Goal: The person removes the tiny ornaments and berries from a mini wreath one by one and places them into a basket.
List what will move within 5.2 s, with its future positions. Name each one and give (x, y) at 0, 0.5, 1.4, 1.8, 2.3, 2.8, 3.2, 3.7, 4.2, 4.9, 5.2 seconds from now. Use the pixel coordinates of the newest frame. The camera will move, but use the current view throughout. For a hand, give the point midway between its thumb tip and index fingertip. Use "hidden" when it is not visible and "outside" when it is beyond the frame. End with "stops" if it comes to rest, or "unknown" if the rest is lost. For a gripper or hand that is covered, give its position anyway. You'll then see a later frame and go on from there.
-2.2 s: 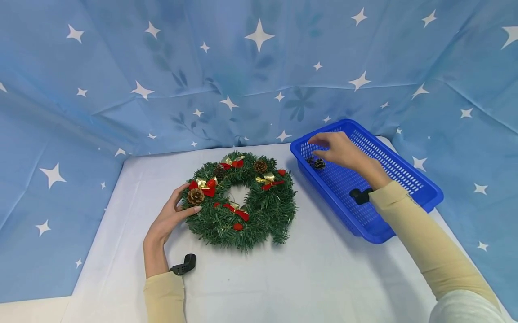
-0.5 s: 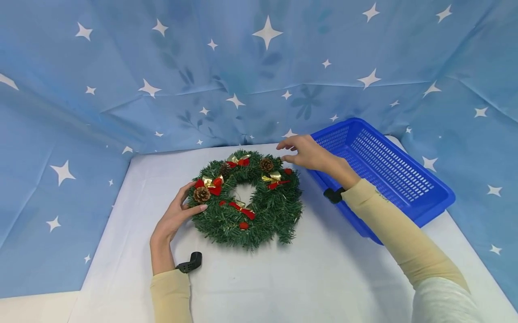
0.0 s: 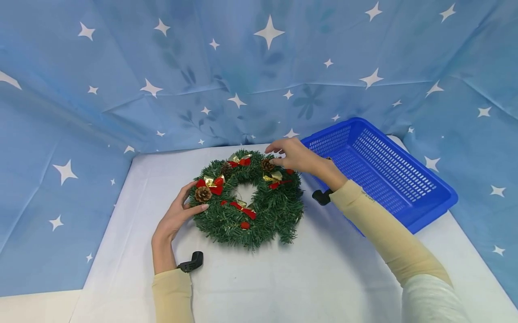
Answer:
right hand: (271, 158) (259, 163) (233, 174) (221, 181) (211, 187) (204, 190) (201, 192) (202, 193) (204, 193) (207, 190) (209, 190)

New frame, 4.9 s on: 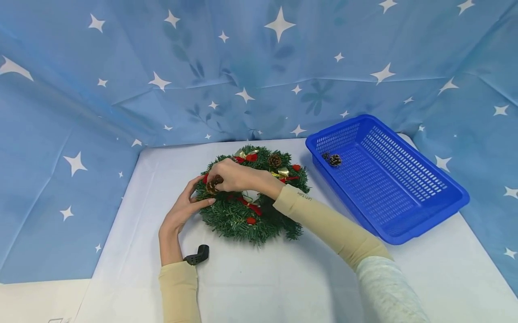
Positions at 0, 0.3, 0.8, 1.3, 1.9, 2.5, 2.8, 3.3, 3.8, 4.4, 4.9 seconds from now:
gold-tipped pine cone: (214, 184) (216, 183) (222, 180) (228, 177) (237, 172) (248, 167) (254, 165) (264, 160) (275, 157) (292, 152) (307, 148)
right hand: (214, 186) (215, 185) (223, 182) (229, 178) (240, 173) (252, 167) (257, 165) (266, 160) (279, 155) (296, 149) (313, 146)

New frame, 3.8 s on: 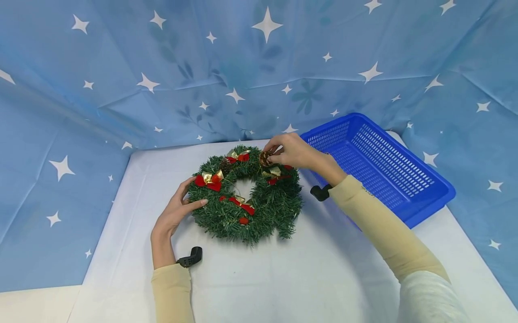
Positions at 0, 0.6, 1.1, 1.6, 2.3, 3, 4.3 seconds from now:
gold-tipped pine cone: (266, 157) (283, 151) (298, 148) (315, 149) (323, 156) stops
right hand: (270, 155) (287, 149) (304, 145) (321, 145) (330, 155) (328, 163) (328, 162)

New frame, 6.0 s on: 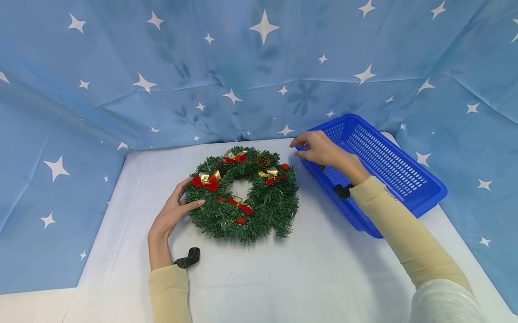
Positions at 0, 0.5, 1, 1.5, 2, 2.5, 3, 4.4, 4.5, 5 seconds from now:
brown pine cone: (263, 161) (263, 161) (263, 161) (264, 159) (265, 158) (266, 154) (273, 149) (307, 143) (309, 144) (316, 150)
right hand: (296, 151) (282, 154) (271, 157) (264, 162) (264, 161) (265, 157) (272, 152) (308, 142) (310, 143) (320, 149)

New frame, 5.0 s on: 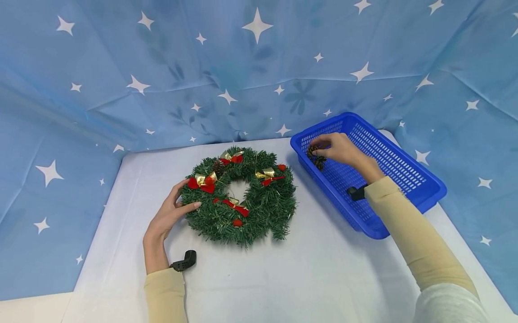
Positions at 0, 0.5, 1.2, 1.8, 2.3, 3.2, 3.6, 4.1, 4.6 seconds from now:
right hand: (317, 149) (320, 152) (319, 153) (320, 153) (321, 153) (326, 149) (323, 146) (317, 144) (308, 142)

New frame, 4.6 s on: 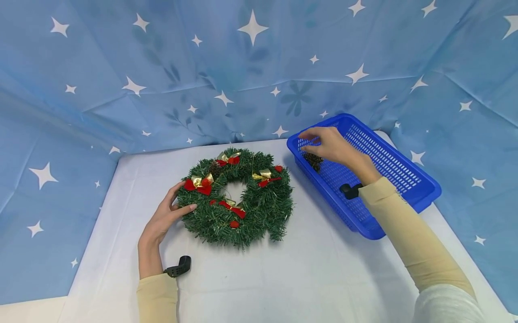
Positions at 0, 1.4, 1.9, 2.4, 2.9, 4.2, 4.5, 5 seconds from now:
right hand: (304, 143) (276, 148) (268, 151) (260, 152) (251, 156) (226, 166) (222, 166) (216, 166)

